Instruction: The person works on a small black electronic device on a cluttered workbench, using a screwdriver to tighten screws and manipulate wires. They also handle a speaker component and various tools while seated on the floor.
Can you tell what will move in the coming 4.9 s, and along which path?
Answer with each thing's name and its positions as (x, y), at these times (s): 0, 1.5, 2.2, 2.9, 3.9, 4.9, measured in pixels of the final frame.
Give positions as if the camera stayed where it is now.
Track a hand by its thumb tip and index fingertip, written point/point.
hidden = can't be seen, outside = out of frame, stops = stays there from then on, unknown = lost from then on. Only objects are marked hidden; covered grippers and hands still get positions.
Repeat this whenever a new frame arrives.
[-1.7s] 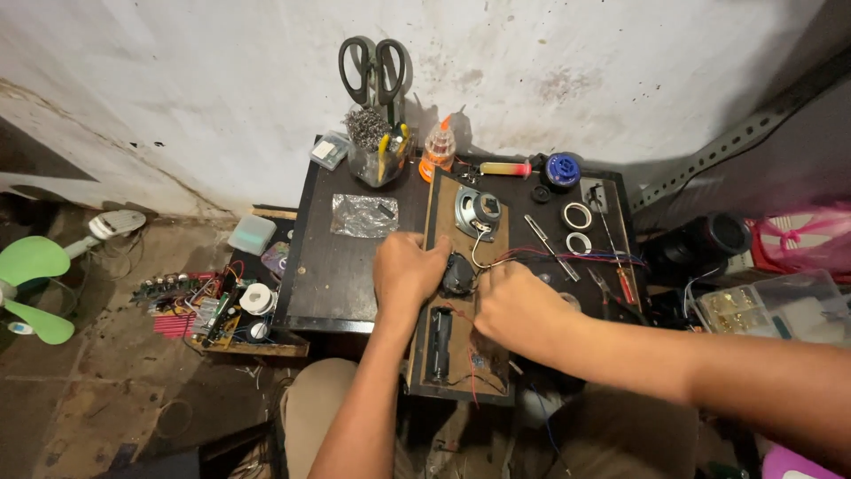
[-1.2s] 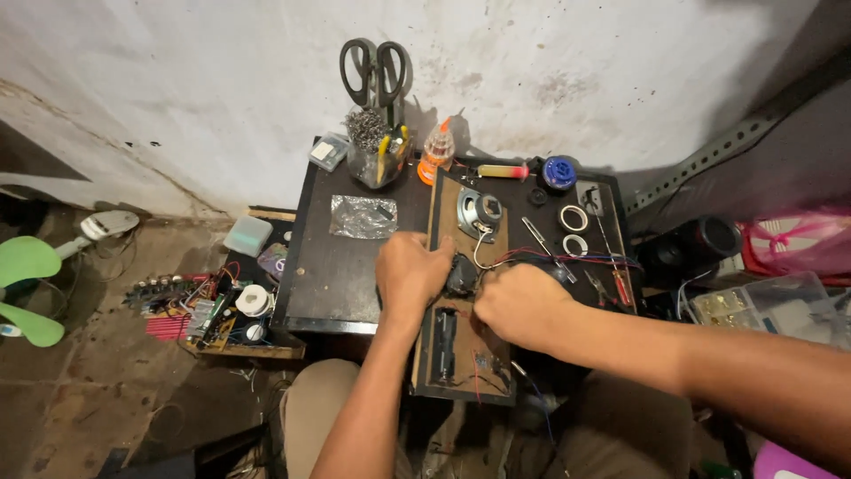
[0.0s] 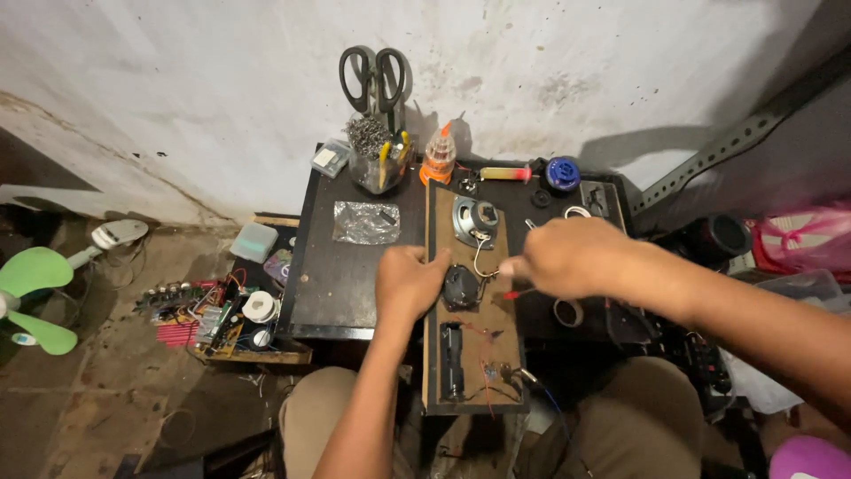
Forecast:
wooden panel with speakers and wiring: (473, 301) (490, 311) (502, 315) (501, 329) (493, 328) (488, 326)
screwdriver shaft with red collar: (509, 294) (498, 302) (490, 302) (496, 323) stops
left hand: (443, 254)/(439, 277) (439, 264)/(424, 287) (486, 319)/(420, 252) (483, 333)/(421, 272) (478, 340)/(419, 277) (483, 327)/(416, 276)
right hand: (509, 267)/(549, 274) (487, 309)/(505, 304) (486, 310)/(494, 315) (493, 326)/(511, 339) (488, 332)/(497, 335) (493, 329)/(481, 314)

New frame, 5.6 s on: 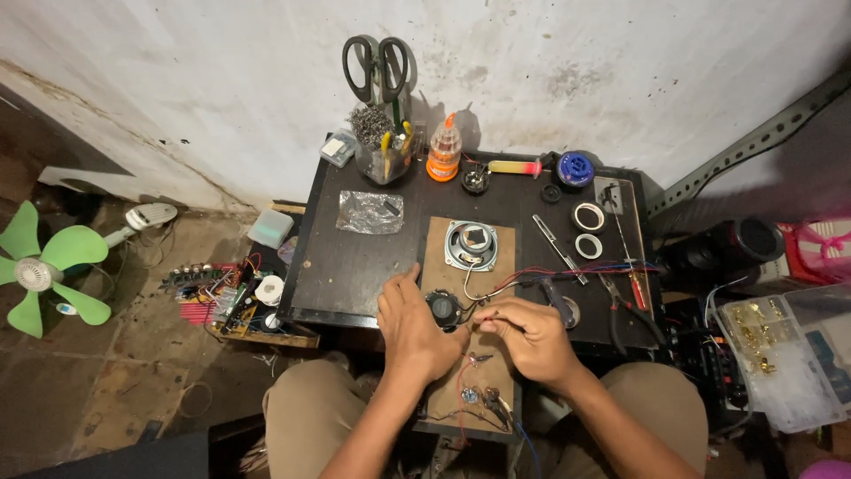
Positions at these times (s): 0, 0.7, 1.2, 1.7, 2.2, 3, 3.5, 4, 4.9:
wooden panel with speakers and wiring: (469, 318) (466, 320) (472, 316) (487, 342) stops
screwdriver shaft with red collar: (489, 318) (509, 287) (549, 251) (526, 248) (483, 216) (475, 227) (515, 267) (520, 274) (518, 281)
left hand: (468, 333)/(416, 266) (464, 331)/(416, 264) (473, 330)/(414, 251) (509, 265)/(517, 258) (481, 244)/(486, 215) (496, 251)/(482, 226) (507, 247)/(525, 252) (511, 262)/(510, 256) (493, 251)/(496, 253)
right hand: (481, 318)/(477, 323) (496, 291)/(505, 293) (528, 261)/(532, 260) (531, 270)/(544, 244) (551, 294)/(558, 283) (519, 296)/(521, 279) (526, 287)/(528, 272) (530, 289)/(533, 272) (534, 298)/(530, 288)

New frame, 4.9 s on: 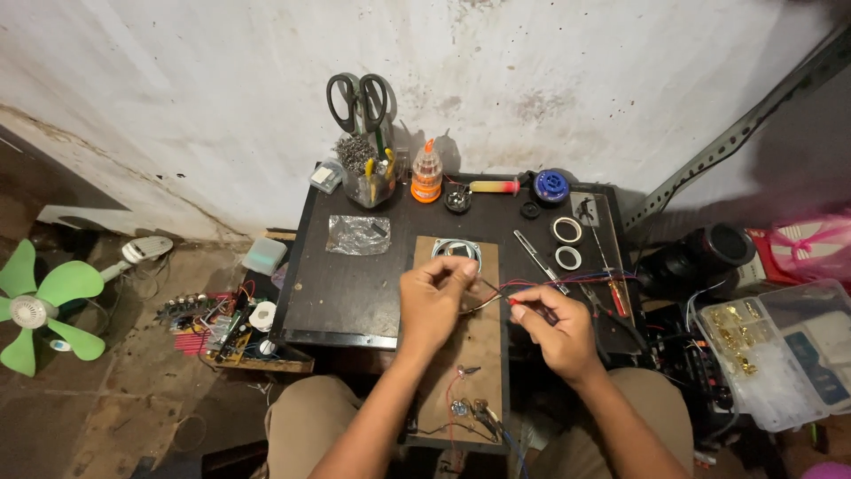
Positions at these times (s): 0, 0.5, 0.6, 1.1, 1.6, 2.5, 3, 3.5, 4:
wooden panel with speakers and wiring: (460, 338) (460, 338) (460, 338) (415, 350) (444, 329) (451, 281) (462, 274) (452, 291) (435, 296)
screwdriver shaft with red collar: (499, 291) (516, 291) (519, 288) (506, 288) (508, 278) (533, 270) (548, 278) (516, 290) (485, 318)
left hand: (473, 264)/(477, 266) (376, 288)/(361, 262) (374, 291)/(357, 268) (404, 280)/(397, 291) (401, 280)/(402, 296) (406, 253)/(417, 254) (402, 251)/(409, 259) (407, 249)/(409, 264) (418, 252)/(418, 266)
right hand: (516, 307)/(511, 298) (526, 300)/(520, 291) (527, 297)/(521, 289) (516, 304)/(515, 308) (519, 296)/(515, 295) (539, 291)/(534, 287) (555, 302)/(549, 297) (524, 301)/(520, 296) (506, 328)/(502, 319)

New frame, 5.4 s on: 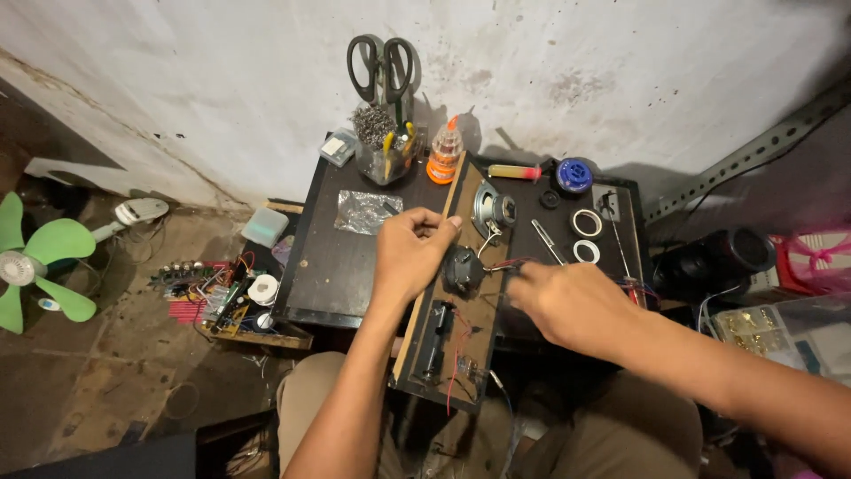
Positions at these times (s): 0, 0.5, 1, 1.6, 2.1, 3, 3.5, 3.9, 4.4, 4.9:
left hand: (456, 220)/(452, 228) (454, 221)/(452, 229) (453, 220)/(452, 229) (465, 209)/(464, 214) stops
right hand: (521, 300)/(526, 300) (513, 297)/(519, 306) (519, 298)/(524, 298) (518, 303)/(510, 289) (521, 310)/(522, 303) (525, 304)/(516, 291) (509, 300)/(517, 296) (526, 297)/(519, 291) (522, 299)/(530, 302) (513, 295)/(517, 305)

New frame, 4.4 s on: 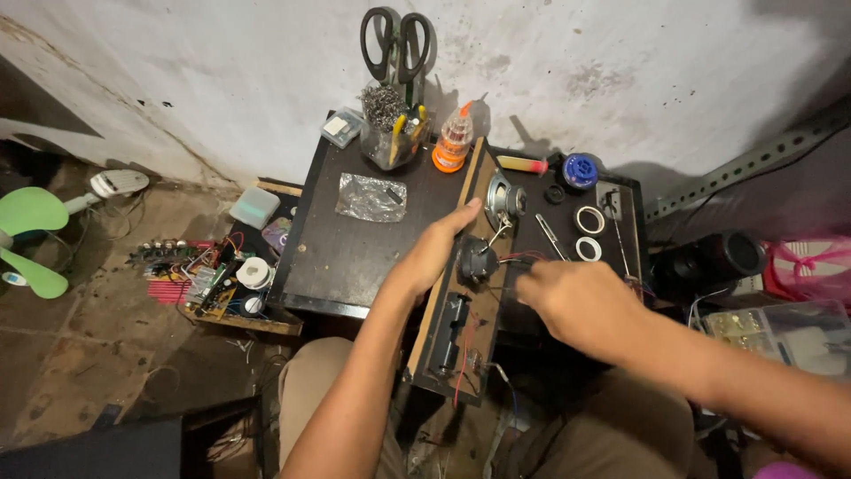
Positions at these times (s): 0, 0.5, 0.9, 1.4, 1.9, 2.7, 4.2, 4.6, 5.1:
left hand: (479, 204)/(478, 196) (477, 200)/(474, 200) (481, 201)/(475, 199) (476, 201)/(472, 193) (473, 201)/(470, 196) (463, 197)/(462, 205) (475, 200)/(469, 200) stops
right hand: (531, 295)/(539, 298) (523, 290)/(526, 301) (532, 299)/(526, 285) (519, 286)/(528, 304) (532, 299)/(525, 285) (540, 299)/(527, 282) (538, 299)/(530, 289) (528, 286)/(541, 295) (535, 294)/(536, 289)

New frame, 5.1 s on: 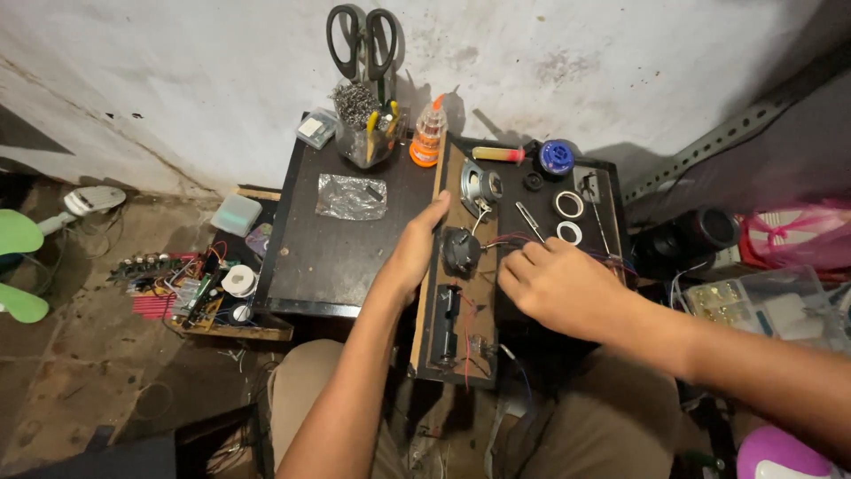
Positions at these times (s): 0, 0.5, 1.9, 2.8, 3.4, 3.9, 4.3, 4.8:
left hand: (447, 193)/(445, 190) (447, 200)/(447, 193) (442, 172)/(450, 183) (443, 178)/(444, 188) (444, 180)/(443, 193) (450, 182)/(451, 198) (446, 178)/(444, 189) (444, 179)/(463, 196)
right hand: (516, 281)/(517, 277) (512, 274)/(524, 283) (515, 274)/(519, 268) (526, 275)/(525, 272) (508, 267)/(520, 276) (524, 272)/(520, 262) (498, 264)/(511, 268) (528, 271)/(534, 268)

